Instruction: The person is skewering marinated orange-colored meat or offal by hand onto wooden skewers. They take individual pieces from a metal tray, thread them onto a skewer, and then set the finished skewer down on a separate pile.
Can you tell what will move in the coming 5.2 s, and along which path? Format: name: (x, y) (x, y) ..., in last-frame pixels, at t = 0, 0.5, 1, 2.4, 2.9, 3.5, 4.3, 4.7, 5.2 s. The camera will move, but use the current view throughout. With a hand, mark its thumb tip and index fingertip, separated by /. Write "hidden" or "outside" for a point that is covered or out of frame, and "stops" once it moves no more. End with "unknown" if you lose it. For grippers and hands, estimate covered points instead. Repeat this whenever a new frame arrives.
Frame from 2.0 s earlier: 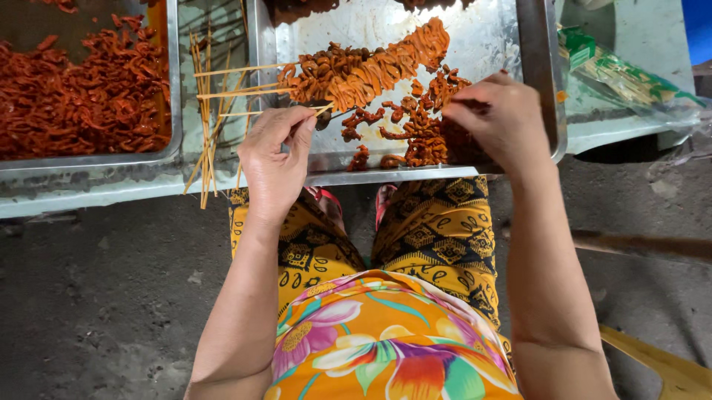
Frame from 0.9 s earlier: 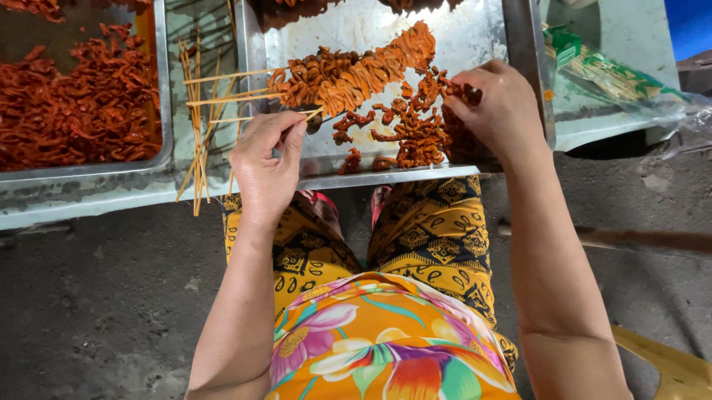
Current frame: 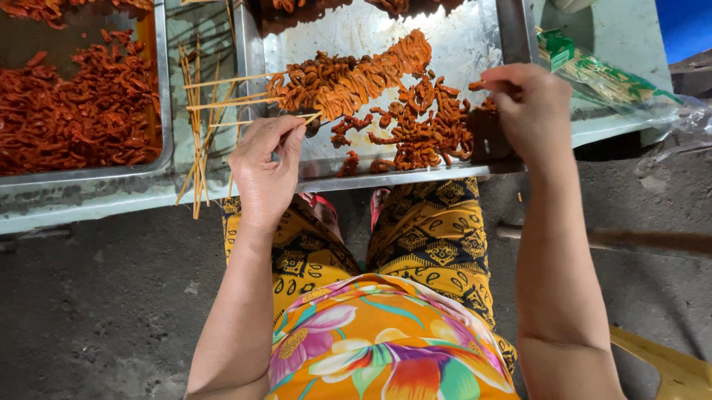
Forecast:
wooden skewer fully loaded with orange offal: (368, 77) (369, 77) (368, 78) (384, 97) (380, 95) (381, 94) (376, 83) (379, 87) (383, 91)
small piece of orange offal: (478, 86) (456, 107) (456, 103) (449, 68) (442, 67) (440, 63) hidden hidden hidden
right hand: (490, 81)/(485, 72) (450, 111)/(456, 99) (474, 82)/(466, 80) (465, 71)/(462, 59) (456, 65)/(454, 56) (450, 66)/(448, 59) (448, 77)/(437, 65) (455, 61)/(449, 66) (451, 61)/(450, 57)

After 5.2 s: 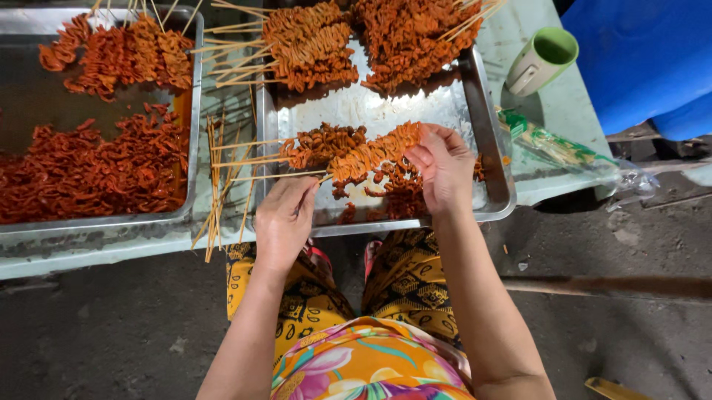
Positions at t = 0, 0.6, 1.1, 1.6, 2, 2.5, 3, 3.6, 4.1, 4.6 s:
wooden skewer fully loaded with orange offal: (375, 153) (376, 154) (374, 157) (372, 158) (373, 153) (372, 151) (372, 145) (315, 52) (299, 55) (299, 55)
left hand: (313, 185)/(312, 179) (315, 188)/(314, 180) (313, 189)/(314, 179) (317, 190)/(316, 180) (318, 188)/(314, 179) (319, 185)/(316, 177) (316, 184)/(313, 176) (258, 66)/(265, 42) (282, 173)/(281, 167) (283, 161)/(282, 161)
right hand: (428, 132)/(427, 129) (426, 135)/(426, 128) (426, 135)/(429, 133) (421, 134)/(425, 133) (404, 142)/(408, 132) (375, 173)/(388, 149) (389, 180)/(397, 153) (415, 188)/(422, 171) stops

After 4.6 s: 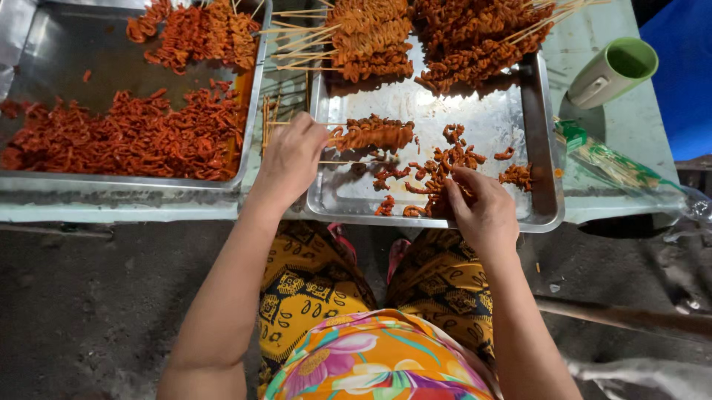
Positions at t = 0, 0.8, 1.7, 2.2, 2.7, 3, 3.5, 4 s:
wooden skewer partly loaded with orange offal: (373, 133) (437, 139) (431, 147) (428, 150) (429, 148) (431, 145) (428, 146) (424, 145)
left hand: (325, 139)/(324, 139) (384, 168)/(382, 162) stops
right hand: (449, 183)/(456, 169) (423, 158)/(427, 152) (445, 144)/(443, 134) (478, 126)/(467, 119) (465, 129)/(449, 119) (416, 152)/(420, 131) (412, 155)/(411, 141) (475, 130)/(456, 113)

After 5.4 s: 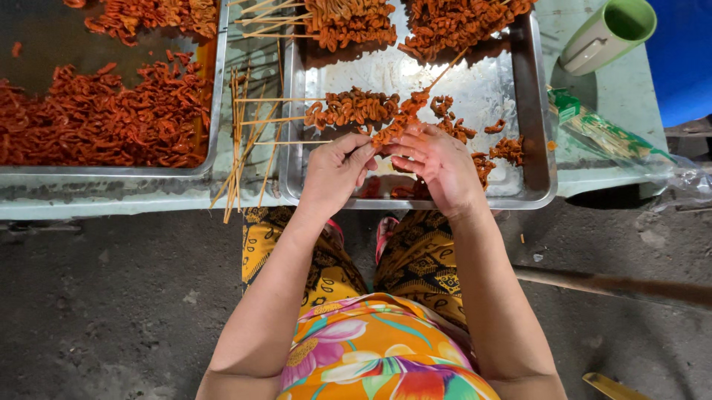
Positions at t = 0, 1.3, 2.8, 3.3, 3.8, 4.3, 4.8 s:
wooden skewer partly loaded with orange offal: (402, 118) (377, 124) (379, 130) (385, 139) (384, 136) (383, 143) (379, 129)
left hand: (371, 149)/(377, 151) (348, 151)/(344, 145) (350, 154)/(346, 146) (351, 159)/(350, 152) (352, 155)/(350, 150) (351, 160)/(349, 155) (347, 156)/(345, 150)
right hand: (428, 131)/(408, 127) (424, 169)/(423, 160) (487, 144)/(491, 133) (484, 149)/(488, 141) (483, 147)/(486, 140) (480, 144)/(485, 136) (450, 177)/(442, 165)

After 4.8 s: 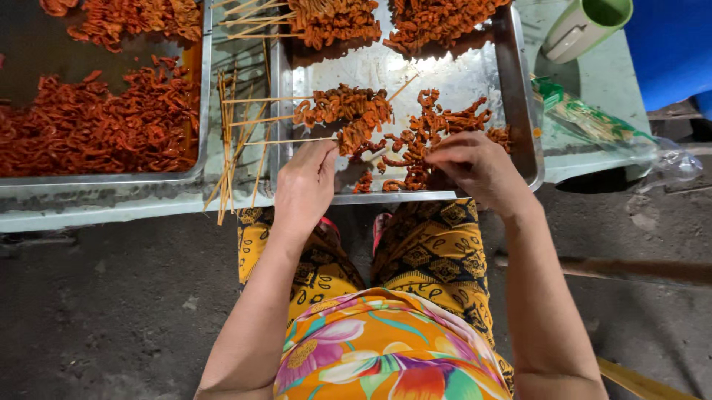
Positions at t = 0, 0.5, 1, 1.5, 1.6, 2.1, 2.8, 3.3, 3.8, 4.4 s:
right hand: (440, 166)/(431, 154) (431, 131)/(430, 123) (440, 120)/(444, 113) (413, 160)/(419, 148) (427, 145)/(426, 139) (419, 164)/(413, 148) (403, 162)/(403, 158) (431, 135)/(433, 126) (408, 189)/(403, 177) (439, 148)/(436, 138)

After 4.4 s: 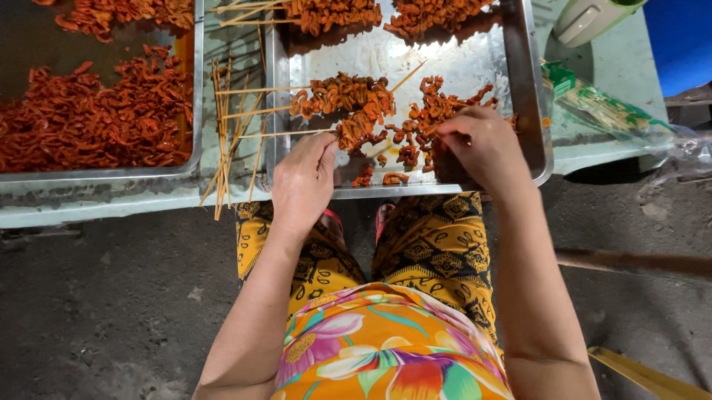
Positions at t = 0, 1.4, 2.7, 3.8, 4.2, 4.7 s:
curly strand of orange offal: hidden hidden hidden hidden (429, 146) (442, 126)
right hand: (442, 138)/(439, 127) (461, 114)/(454, 111) (462, 129)/(468, 118) (445, 148)/(438, 136) (439, 158)/(431, 144) (449, 122)/(445, 120)

